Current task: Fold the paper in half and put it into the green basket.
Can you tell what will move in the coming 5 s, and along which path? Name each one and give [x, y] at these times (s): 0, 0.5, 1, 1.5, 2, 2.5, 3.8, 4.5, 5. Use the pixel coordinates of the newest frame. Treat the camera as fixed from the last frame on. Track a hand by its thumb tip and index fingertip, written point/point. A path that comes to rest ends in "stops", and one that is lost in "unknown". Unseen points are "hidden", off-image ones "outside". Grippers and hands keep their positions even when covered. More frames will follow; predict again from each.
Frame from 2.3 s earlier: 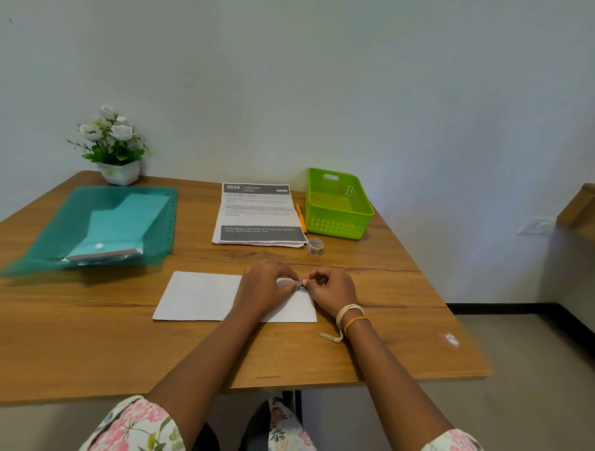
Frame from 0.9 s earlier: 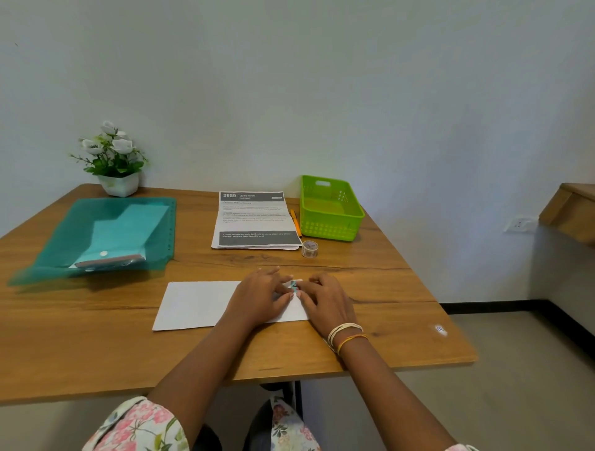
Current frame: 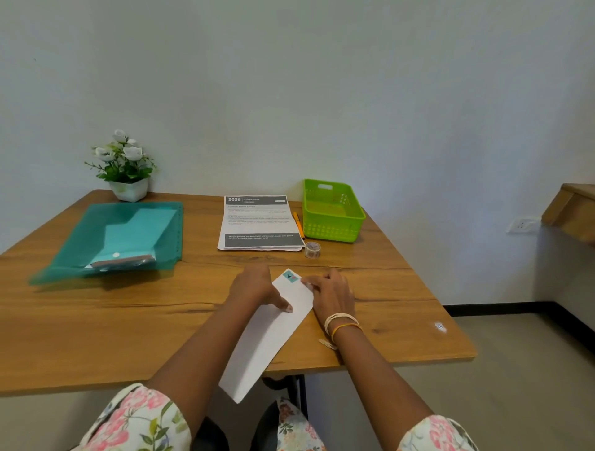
white envelope with teal stamp: [267, 330] [281, 281] [315, 222] [335, 192] [322, 207] [326, 212] stops
printed sheet headed 2659: [259, 222] [259, 222] [259, 222] [259, 222] [259, 222] [258, 218] [242, 257] [261, 299] [267, 290]
left hand: [292, 309]/[265, 287] [269, 252]/[259, 248] [305, 253]/[304, 251] [323, 215]/[315, 205] [316, 212]/[314, 201] [256, 235]/[258, 224] [202, 254]/[206, 259] [202, 265]/[191, 243] [200, 265]/[190, 245]
right hand: [313, 283]/[303, 276] [292, 282]/[291, 282] [323, 239]/[321, 236] [342, 212]/[344, 205] [334, 200]/[337, 211] [285, 231]/[284, 227] [295, 287]/[279, 287] [325, 276]/[309, 277] [234, 298]/[240, 278]

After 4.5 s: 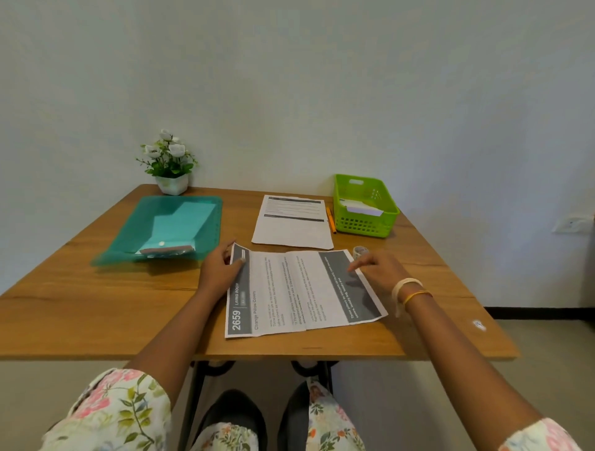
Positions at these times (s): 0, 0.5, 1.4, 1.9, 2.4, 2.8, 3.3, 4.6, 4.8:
printed sheet headed 2659: [297, 290] [302, 282] [295, 281] [300, 279] [300, 278] [311, 273] [313, 275] [316, 274] [318, 273]
left hand: [244, 256]/[233, 235] [242, 255]/[232, 237] [244, 262]/[241, 247] [242, 260]/[240, 248] [239, 251]/[242, 242] [256, 258]/[260, 255] [274, 279]/[269, 265] [265, 260]/[262, 256] [274, 266]/[271, 256]
right hand: [362, 270]/[346, 271] [274, 288]/[279, 269] [336, 277]/[343, 262] [284, 284]/[292, 265] [283, 284]/[292, 265] [286, 280]/[290, 267] [294, 274]/[293, 264] [289, 288]/[288, 273] [285, 279]/[287, 272]

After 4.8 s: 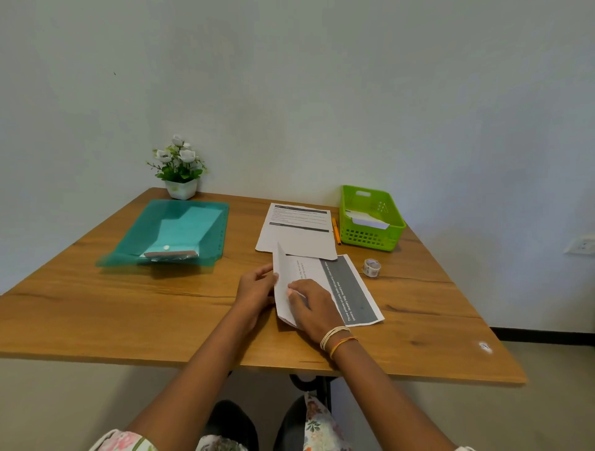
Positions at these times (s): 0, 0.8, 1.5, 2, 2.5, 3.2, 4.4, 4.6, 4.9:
printed sheet headed 2659: [321, 285] [315, 287] [317, 287] [315, 287] [310, 284] [307, 297] [292, 292] stops
left hand: [276, 275]/[274, 264] [298, 289]/[299, 275] [295, 289]/[271, 270] [284, 277]/[285, 264] [276, 277]/[279, 256] [297, 291]/[291, 273] [275, 292]/[268, 269] stops
right hand: [287, 289]/[290, 281] [315, 291]/[316, 274] [313, 305]/[310, 291] [302, 304]/[304, 291] [301, 305]/[299, 290] [330, 293]/[338, 281] [286, 294]/[295, 268] [295, 292]/[299, 272] [321, 292]/[328, 274]

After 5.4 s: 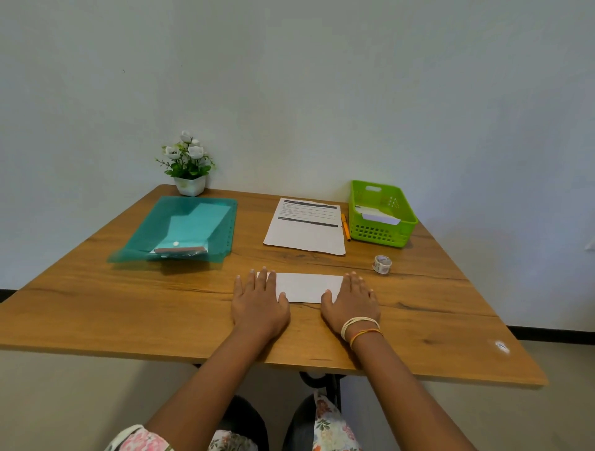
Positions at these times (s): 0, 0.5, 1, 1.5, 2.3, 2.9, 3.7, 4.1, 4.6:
printed sheet headed 2659: [307, 287] [306, 287] [323, 275] [338, 272] [344, 273] stops
white envelope with yellow flap strip: hidden hidden hidden hidden [181, 240] [193, 233] [264, 196] [254, 244] [268, 247]
left hand: [284, 289]/[272, 264] [285, 287]/[280, 264] [290, 282]/[282, 259] [216, 278]/[218, 270] [167, 273]/[156, 252] [185, 274]/[164, 255] [204, 276]/[193, 249] [234, 272]/[233, 248] [261, 274]/[262, 261]
right hand: [328, 289]/[349, 272] [328, 286]/[337, 270] [321, 281]/[328, 264] [287, 279]/[291, 259] [194, 262]/[197, 234] [209, 224]/[211, 221] [307, 195]/[307, 177] [268, 264]/[263, 261] [286, 283]/[276, 276]

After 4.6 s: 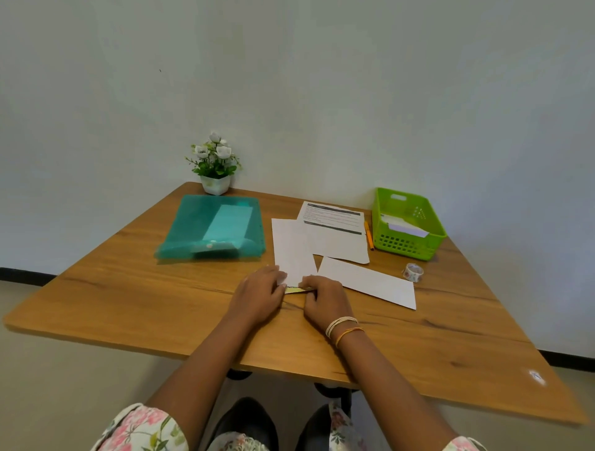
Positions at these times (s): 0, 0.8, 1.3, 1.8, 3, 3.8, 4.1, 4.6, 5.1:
printed sheet headed 2659: [367, 282] [367, 282] [367, 282] [367, 282] [367, 282] [367, 282] [367, 282] [367, 282] [355, 287]
white envelope with yellow flap strip: [293, 253] [289, 252] [288, 252] [287, 250] [286, 256] [281, 255] [274, 256] [280, 258] [280, 252]
left hand: [284, 280]/[285, 266] [289, 279]/[287, 276] [294, 279]/[291, 269] [293, 276]/[293, 271] [272, 242]/[297, 250] [289, 251]/[301, 252] [269, 243]/[289, 248] [274, 243]/[291, 249] [266, 233]/[293, 243]
right hand: [308, 290]/[299, 282] [311, 281]/[313, 269] [313, 284]/[310, 274] [308, 281]/[309, 266] [301, 283]/[301, 275] [292, 280]/[296, 261] [287, 275]/[288, 262] [292, 269]/[297, 256] [343, 283]/[367, 275]

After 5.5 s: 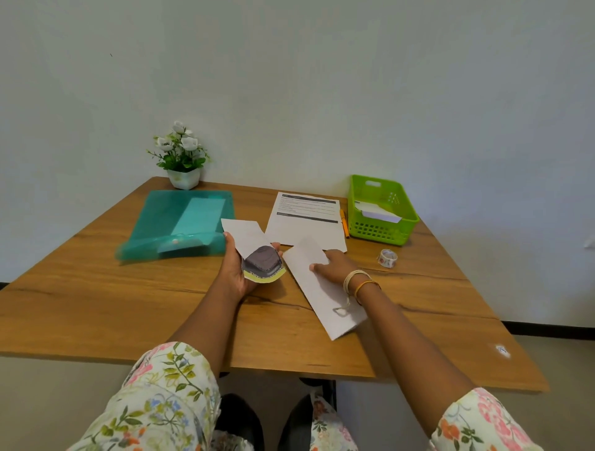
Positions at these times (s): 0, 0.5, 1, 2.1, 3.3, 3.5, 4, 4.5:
printed sheet headed 2659: [323, 287] [311, 291] [303, 291] [274, 282] hidden hidden hidden hidden
white envelope with yellow flap strip: [251, 245] [248, 245] [248, 244] [249, 244] [284, 256] [295, 261] [287, 282] [281, 284]
left hand: [234, 229]/[264, 235] [234, 230]/[267, 239] [232, 229]/[266, 237] [229, 231]/[271, 240] [281, 252]/[268, 248] [286, 261]/[266, 242] [323, 285]/[324, 268] [322, 286]/[321, 263]
right hand: [310, 264]/[317, 260] [294, 286]/[296, 291] [287, 284]/[293, 292] [291, 304]/[275, 286] [318, 273]/[319, 264] [328, 273]/[333, 271] [346, 266]/[354, 258] [333, 281]/[341, 260]

